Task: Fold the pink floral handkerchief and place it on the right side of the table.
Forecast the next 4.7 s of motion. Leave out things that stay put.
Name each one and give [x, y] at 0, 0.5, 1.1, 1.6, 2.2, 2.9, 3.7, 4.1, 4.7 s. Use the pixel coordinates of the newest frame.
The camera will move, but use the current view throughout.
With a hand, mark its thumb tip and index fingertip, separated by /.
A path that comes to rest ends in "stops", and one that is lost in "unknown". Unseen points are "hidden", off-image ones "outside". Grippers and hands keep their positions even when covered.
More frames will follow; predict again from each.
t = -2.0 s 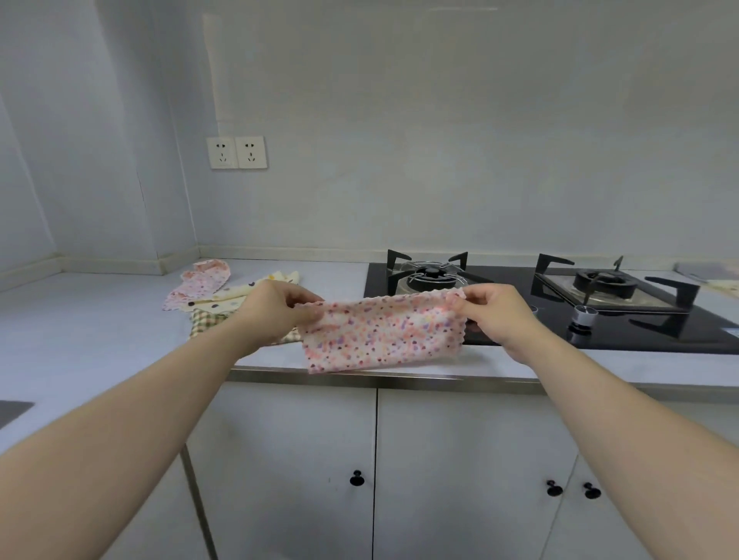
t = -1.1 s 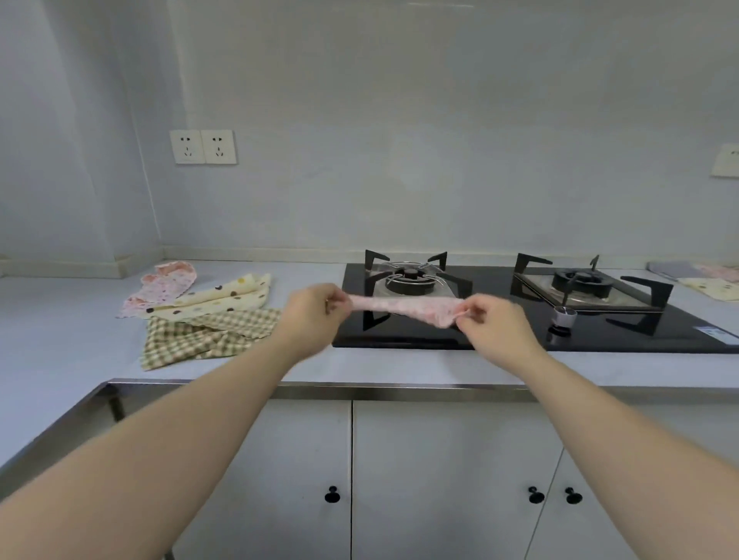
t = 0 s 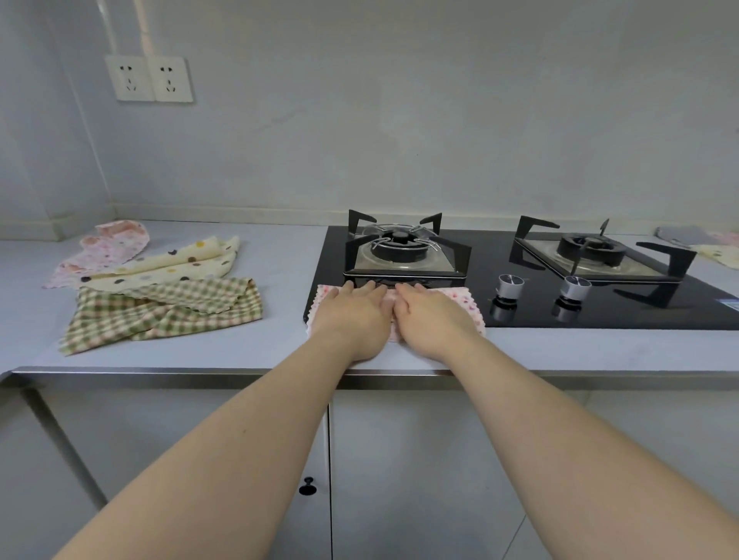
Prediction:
pink floral handkerchief: [395, 312] [395, 312] [392, 314] [392, 317] [399, 318] [352, 520] outside outside outside
left hand: [386, 299]/[383, 288] [342, 291]/[328, 280] [318, 294]/[317, 297] [327, 294]/[327, 291] [316, 296]/[342, 298] [304, 423]/[328, 406] [247, 535]/[242, 500] [256, 514]/[249, 488] [204, 515]/[219, 482]
right hand: [401, 295]/[398, 284] [451, 289]/[457, 296] [455, 293]/[468, 303] [460, 296]/[456, 291] [468, 295]/[458, 284] [393, 416]/[410, 392] [269, 550]/[286, 554] [293, 546]/[282, 544] outside/[272, 559]

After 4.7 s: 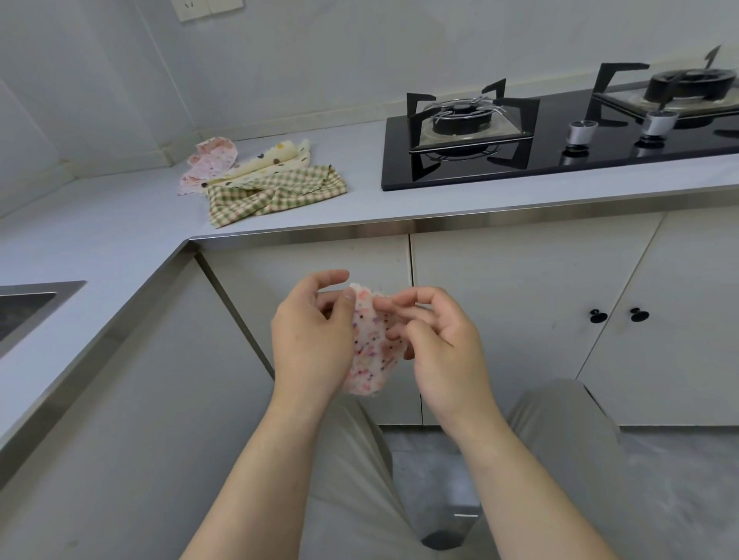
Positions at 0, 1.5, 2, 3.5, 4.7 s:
pink floral handkerchief: [369, 343] [325, 312] [375, 340] [596, 151] outside
left hand: [343, 288]/[348, 271] [247, 224]/[255, 193] [338, 278]/[349, 311] [582, 25]/[572, 63] outside
right hand: [409, 325]/[393, 305] [371, 291]/[374, 300] [436, 268]/[417, 292] [690, 77]/[654, 105] outside

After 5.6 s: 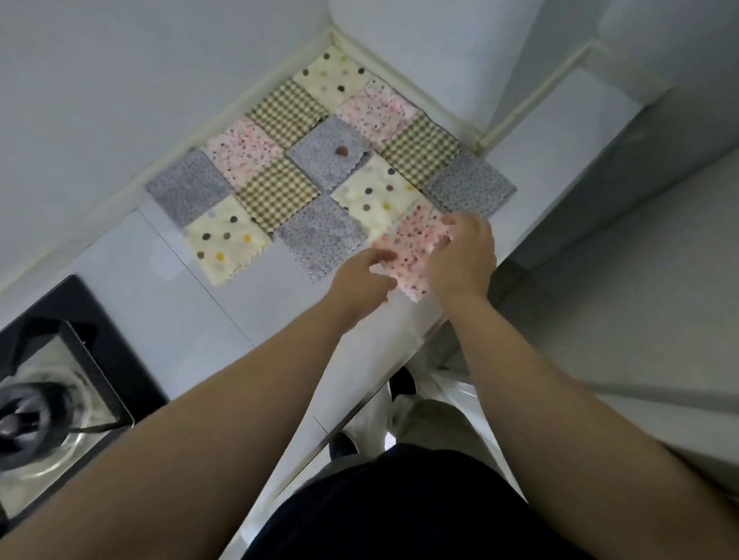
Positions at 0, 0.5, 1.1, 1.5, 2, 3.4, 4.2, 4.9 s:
pink floral handkerchief: [415, 247] [424, 238] [426, 241] [430, 238] [430, 238] hidden hidden hidden
left hand: [385, 284]/[394, 258] [375, 273]/[407, 245] [366, 287]/[392, 255] [327, 324]/[344, 313] outside outside outside outside
right hand: [448, 248]/[444, 223] [436, 289]/[431, 255] [430, 290]/[431, 258] [404, 286]/[385, 272] [217, 503]/[219, 514] outside outside outside

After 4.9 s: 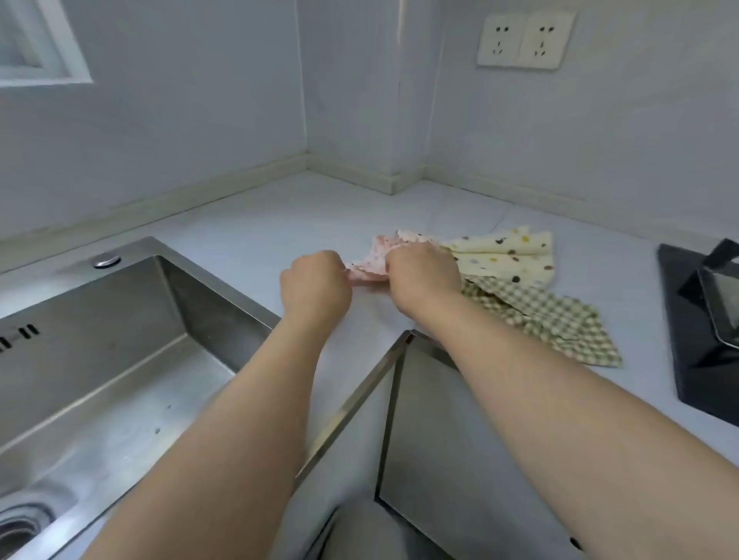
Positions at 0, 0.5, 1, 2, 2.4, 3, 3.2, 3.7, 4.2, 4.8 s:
pink floral handkerchief: [383, 254] [374, 221] [341, 220] [342, 293] [341, 297] [334, 294] [334, 292] [338, 271] [340, 265] [345, 260]
left hand: [328, 278]/[337, 278] [300, 149]/[308, 158] [250, 113]/[247, 128] [286, 251]/[278, 256] [283, 261]/[279, 264] [265, 269]/[260, 269] [264, 263]/[263, 267] [262, 232]/[263, 213] [253, 220]/[264, 215] [254, 214]/[270, 215]
right hand: [412, 268]/[395, 264] [449, 133]/[435, 138] [414, 129]/[414, 142] [400, 259]/[402, 267] [392, 268]/[388, 264] [380, 262]/[380, 254] [381, 259]/[383, 261] [394, 246]/[387, 232] [401, 232]/[402, 233] [412, 236]/[404, 221]

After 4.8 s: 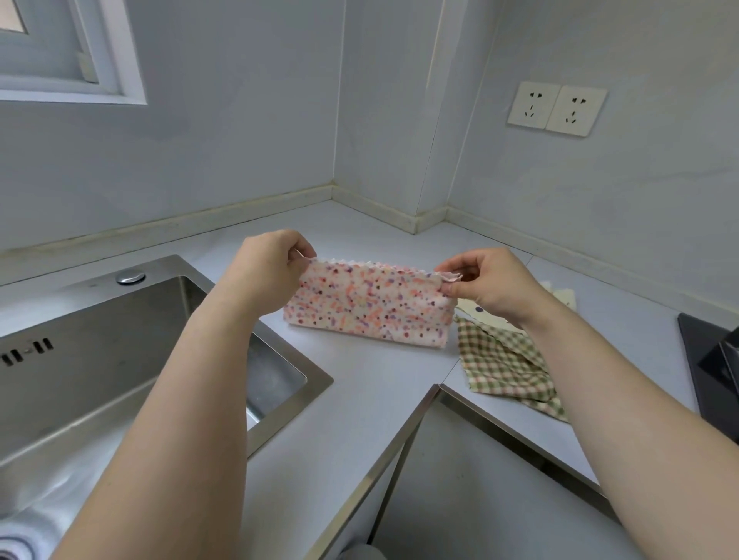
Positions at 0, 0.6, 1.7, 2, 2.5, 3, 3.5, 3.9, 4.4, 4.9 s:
pink floral handkerchief: [369, 303] [370, 305] [371, 317] [368, 324] [359, 321] [373, 324] [366, 322] [381, 325] stops
left hand: [293, 255]/[309, 257] [303, 258]/[307, 262] [307, 321]/[310, 325] [341, 294]/[327, 300] [348, 311]/[337, 290] [348, 305]/[329, 279] [343, 306]/[321, 283] [373, 307]/[359, 281] [394, 330]/[383, 299] [381, 275]/[385, 291]
right hand: [445, 291]/[439, 275] [437, 285]/[443, 285] [427, 338]/[427, 339] [409, 321]/[419, 330] [371, 317]/[373, 295] [400, 318]/[415, 284] [388, 313]/[407, 299] [417, 308]/[438, 302] [413, 303]/[410, 309] [425, 292]/[400, 287]

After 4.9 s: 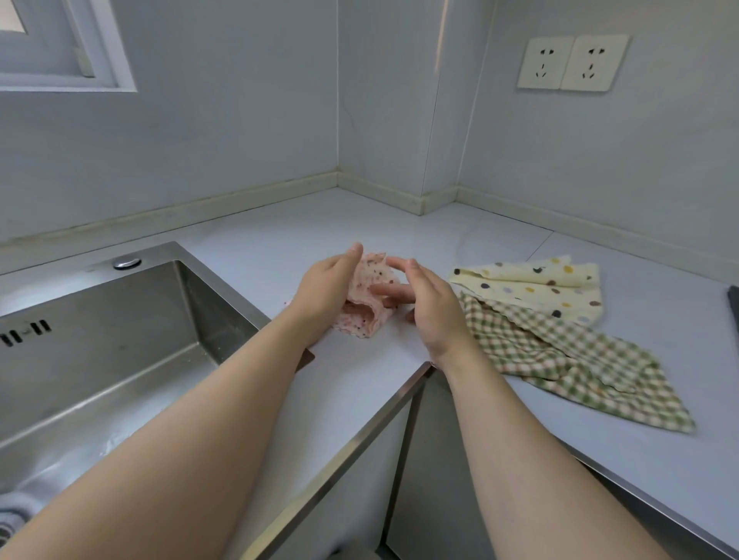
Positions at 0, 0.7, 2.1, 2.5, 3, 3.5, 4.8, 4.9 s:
pink floral handkerchief: [365, 296] [349, 297] [351, 326] [350, 319] [334, 301] [330, 285] [385, 258] [391, 253]
left hand: [365, 245]/[375, 266] [312, 288]/[332, 271] [326, 283]/[337, 286] [329, 266]/[340, 267] [320, 232]/[349, 242] [327, 219]/[345, 227] [357, 240]/[356, 240] [370, 238]/[370, 237]
right hand: [412, 261]/[386, 258] [374, 287]/[385, 267] [383, 283]/[386, 298] [376, 287]/[387, 299] [358, 311]/[369, 305] [351, 308]/[379, 299] [435, 254]/[436, 257] [449, 221]/[447, 248]

